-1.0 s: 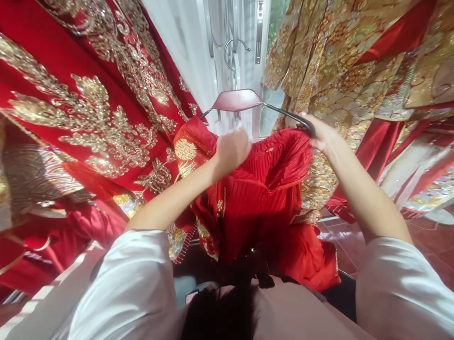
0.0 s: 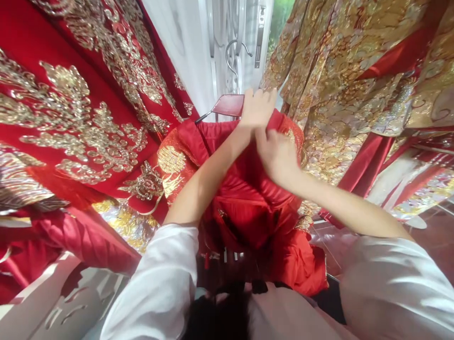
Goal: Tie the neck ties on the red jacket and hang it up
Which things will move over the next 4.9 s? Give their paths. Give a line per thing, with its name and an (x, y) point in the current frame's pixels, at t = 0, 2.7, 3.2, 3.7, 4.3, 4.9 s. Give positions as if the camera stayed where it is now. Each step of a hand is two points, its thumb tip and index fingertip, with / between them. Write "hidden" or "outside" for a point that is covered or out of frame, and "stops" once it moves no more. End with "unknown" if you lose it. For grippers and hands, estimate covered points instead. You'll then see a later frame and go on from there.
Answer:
red jacket with gold emblems and neck ties: (234, 189) (239, 181) (237, 178) (241, 176) (242, 169) (239, 167)
left hand: (267, 106)/(275, 93) (204, 114)/(192, 130) (200, 115)/(193, 131) (187, 154)/(177, 139) (234, 225)/(238, 226) (233, 225)/(236, 226)
right hand: (269, 135)/(260, 133) (264, 117)/(273, 126) (274, 119)/(274, 130) (233, 198)/(238, 197) (233, 215)/(237, 226) (235, 210)/(236, 215)

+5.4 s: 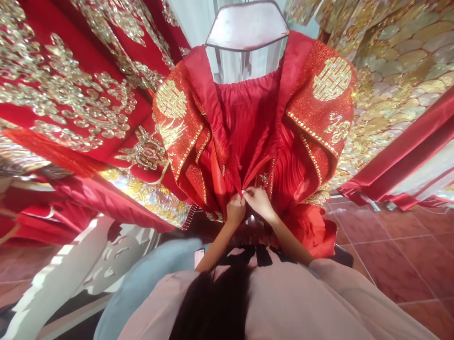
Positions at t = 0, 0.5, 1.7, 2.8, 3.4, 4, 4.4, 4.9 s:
red jacket with gold emblems and neck ties: (248, 137) (248, 137) (248, 141) (248, 147) (249, 145) (247, 143) (247, 144) (248, 155)
left hand: (241, 198)/(244, 196) (242, 201)/(245, 203) (244, 184)/(248, 184) (238, 182)/(239, 184) (249, 166)/(251, 159) (240, 168)/(242, 177) (243, 172)/(241, 179) (171, 105)/(145, 118)
right hand: (244, 191)/(243, 197) (242, 197)/(245, 203) (243, 153)/(241, 160) (243, 174)/(249, 185) (241, 204)/(246, 217) (249, 173)/(247, 165) (250, 166)/(245, 163) (351, 105)/(347, 100)

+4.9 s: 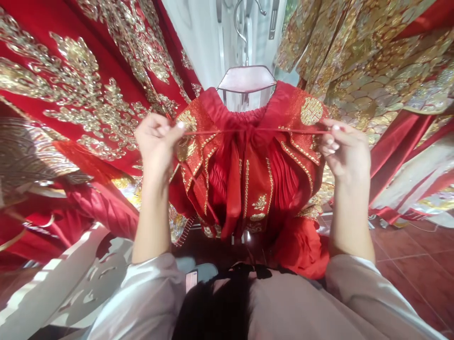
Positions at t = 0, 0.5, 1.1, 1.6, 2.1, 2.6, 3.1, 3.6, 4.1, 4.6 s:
left hand: (190, 127)/(170, 136) (189, 144)/(187, 148) (248, 126)/(241, 137) (244, 140)/(242, 146) (227, 132)/(223, 137) (233, 126)/(221, 126) (229, 132)/(219, 131) (220, 124)/(214, 122) (193, 98)/(189, 117) (195, 99)/(180, 114)
right hand: (323, 131)/(321, 127) (295, 113)/(287, 97) (246, 133)/(241, 136) (247, 137)/(239, 137) (269, 121)/(272, 126) (267, 116)/(272, 115) (272, 118)/(276, 117) (285, 112)/(284, 104) (318, 103)/(307, 99) (283, 89)/(285, 105)

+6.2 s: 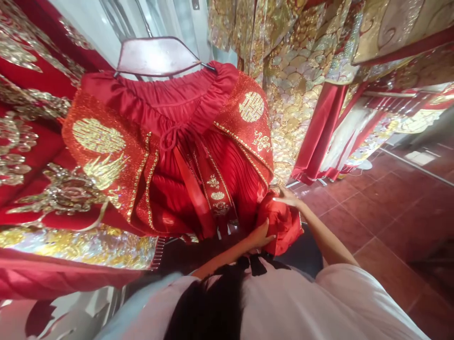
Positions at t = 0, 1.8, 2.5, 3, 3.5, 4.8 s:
red jacket with gold emblems and neck ties: (184, 151) (184, 151) (196, 167) (186, 166) (183, 163) (183, 163)
red garment with gold embroidery: (281, 223) (80, 297) outside outside hidden (15, 172)
left hand: (276, 236)/(274, 220) (111, 242)/(48, 220) unknown

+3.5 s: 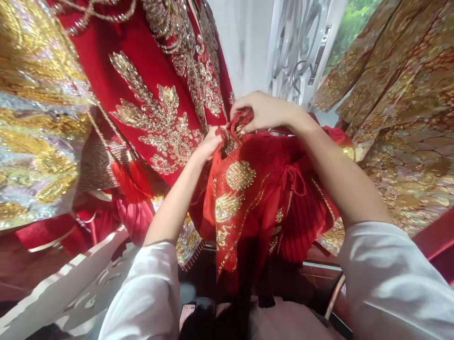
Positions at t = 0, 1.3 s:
right hand: (247, 130)/(231, 123) (300, 105)/(296, 98)

